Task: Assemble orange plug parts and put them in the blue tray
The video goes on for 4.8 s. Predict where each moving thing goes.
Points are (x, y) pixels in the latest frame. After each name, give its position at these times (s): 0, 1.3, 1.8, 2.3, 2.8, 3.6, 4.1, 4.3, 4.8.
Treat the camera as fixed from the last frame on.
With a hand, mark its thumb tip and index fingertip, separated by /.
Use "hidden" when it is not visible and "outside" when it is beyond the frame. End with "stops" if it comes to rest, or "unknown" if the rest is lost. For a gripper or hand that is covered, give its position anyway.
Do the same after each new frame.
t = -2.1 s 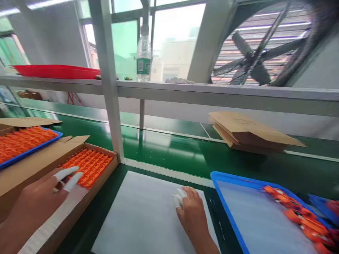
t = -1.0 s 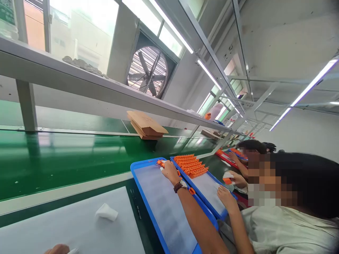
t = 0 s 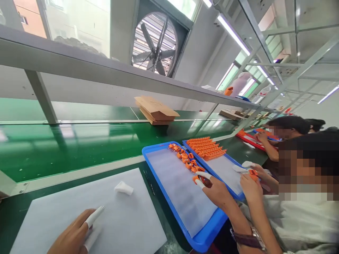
orange plug: (198, 179) (92, 205) (93, 205) (85, 207) (81, 203) (80, 203) (80, 204) (80, 205) (87, 207)
left hand: (81, 244)/(96, 229) (94, 210)/(101, 202) (83, 218)/(92, 201) (78, 208)/(81, 199) (77, 205)/(80, 194) (75, 207)/(77, 195) (76, 207)/(78, 196) (75, 207)/(79, 196) (86, 209)/(86, 198)
right hand: (198, 179)/(195, 173) (93, 220)/(94, 206) (98, 209)/(94, 202) (101, 200)/(96, 193) (101, 201)/(102, 187) (106, 196)/(100, 188) (99, 209)/(98, 189) (97, 209)/(96, 193) (96, 208)/(96, 197)

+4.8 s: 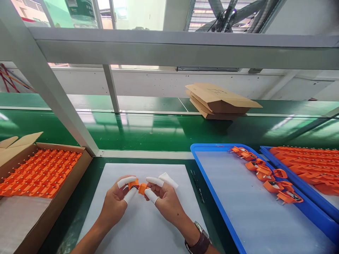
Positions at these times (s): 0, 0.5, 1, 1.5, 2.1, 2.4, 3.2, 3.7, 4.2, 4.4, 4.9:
orange plug: (139, 187) (136, 188) (140, 188) (141, 188) (141, 190) (138, 192) (138, 194) (138, 193) (138, 195) (138, 194) (141, 192)
left hand: (137, 188)/(137, 178) (135, 193)/(130, 174) (138, 192)/(142, 179) (133, 193)/(141, 180) (137, 196)/(143, 184) (138, 197)/(142, 187) (139, 199)/(142, 189) (139, 196)/(144, 185) (140, 198)/(143, 189) (140, 199)/(142, 189) (140, 199)/(143, 183)
right hand: (145, 191)/(144, 180) (143, 193)/(140, 184) (147, 189)/(144, 180) (145, 193)/(142, 185) (148, 192)/(142, 184) (146, 196)/(138, 189) (146, 196)/(139, 191) (146, 196)/(138, 193) (147, 199)/(139, 193) (145, 198)/(139, 191) (149, 190)/(142, 186)

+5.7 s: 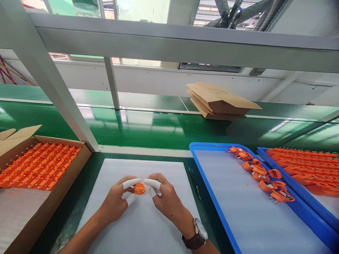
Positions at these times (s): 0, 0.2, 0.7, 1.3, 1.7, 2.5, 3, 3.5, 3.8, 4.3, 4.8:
orange plug: (139, 188) (141, 193) (135, 184) (135, 184) (134, 183) (137, 182) (132, 178) (134, 179) (134, 181) (136, 184) (131, 179)
small white wiping cloth: (151, 188) (148, 191) (143, 188) (144, 185) (142, 192) (142, 191) (144, 188) (148, 184) (148, 183) (150, 187) (146, 188)
left hand: (137, 194)/(143, 181) (139, 197)/(145, 186) (136, 189)/(134, 180) (138, 191)/(134, 183) (136, 188)/(139, 173) (136, 188)/(139, 175) (129, 175)/(134, 170) (135, 181)/(134, 171) (134, 182)/(135, 173) (135, 181)/(135, 173) (128, 175)/(128, 168)
right hand: (152, 188)/(142, 184) (153, 190)/(140, 187) (145, 190)/(139, 183) (150, 188)/(142, 182) (146, 193)/(138, 187) (147, 195)/(137, 188) (149, 190)/(141, 183) (154, 186)/(146, 179) (157, 187)/(147, 180) (154, 186)/(148, 181) (152, 190)/(145, 190)

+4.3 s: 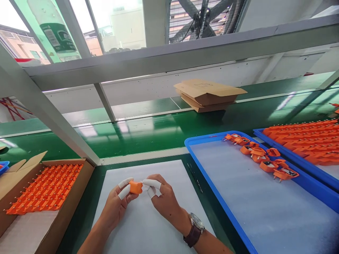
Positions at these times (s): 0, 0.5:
left hand: (133, 185)/(133, 179) (127, 181)/(127, 175)
right hand: (150, 187)/(143, 182) (151, 191)/(142, 191)

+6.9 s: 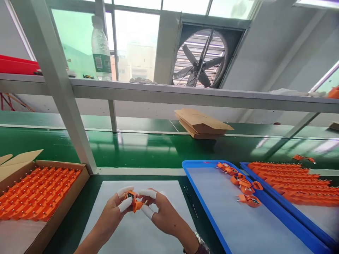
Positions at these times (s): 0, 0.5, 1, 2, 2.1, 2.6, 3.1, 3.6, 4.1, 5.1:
orange plug: (133, 201) (140, 199) (140, 198) (138, 196) (138, 197) (140, 200) (137, 204) (136, 203) (137, 202) (141, 206)
small white wiping cloth: (166, 202) (166, 202) (166, 202) (166, 202) (166, 202) (166, 202) (166, 202) (166, 202) (166, 202) (147, 207)
left hand: (133, 194)/(135, 187) (137, 199)/(136, 195) (137, 205)/(137, 190) (134, 202)/(134, 194) (134, 202)/(134, 193) (139, 210)/(141, 197) (139, 213)/(142, 203) (138, 212)/(140, 203) (138, 213)/(141, 202) (139, 213)/(144, 197)
right hand: (145, 207)/(136, 194) (146, 205)/(141, 199) (148, 204)/(141, 198) (141, 202)/(140, 196) (139, 203)/(139, 196) (145, 205)/(139, 198) (144, 210)/(136, 206) (144, 210)/(136, 206) (143, 209)/(137, 206) (148, 205)/(141, 195)

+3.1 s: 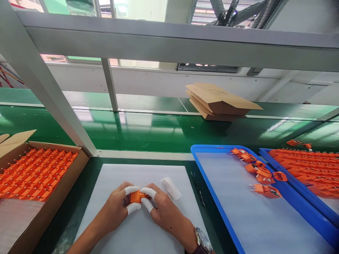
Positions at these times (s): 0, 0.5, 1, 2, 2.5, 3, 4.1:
orange plug: (138, 197) (137, 196) (138, 195) (141, 200) (145, 205) (143, 202) (141, 195)
small white wiping cloth: (172, 188) (172, 188) (172, 188) (150, 195) (154, 189) (151, 192) (151, 192)
left hand: (140, 202)/(144, 192) (140, 201)/(142, 190) (140, 201)/(144, 189) (140, 203)/(146, 187) (143, 209)/(145, 186) (141, 206)/(140, 183) (140, 198)/(137, 180)
right hand: (146, 200)/(137, 196) (146, 199)/(138, 196) (145, 198)/(138, 195) (151, 197)/(143, 186) (153, 189)/(149, 178) (151, 191)/(147, 181) (152, 191)/(147, 181)

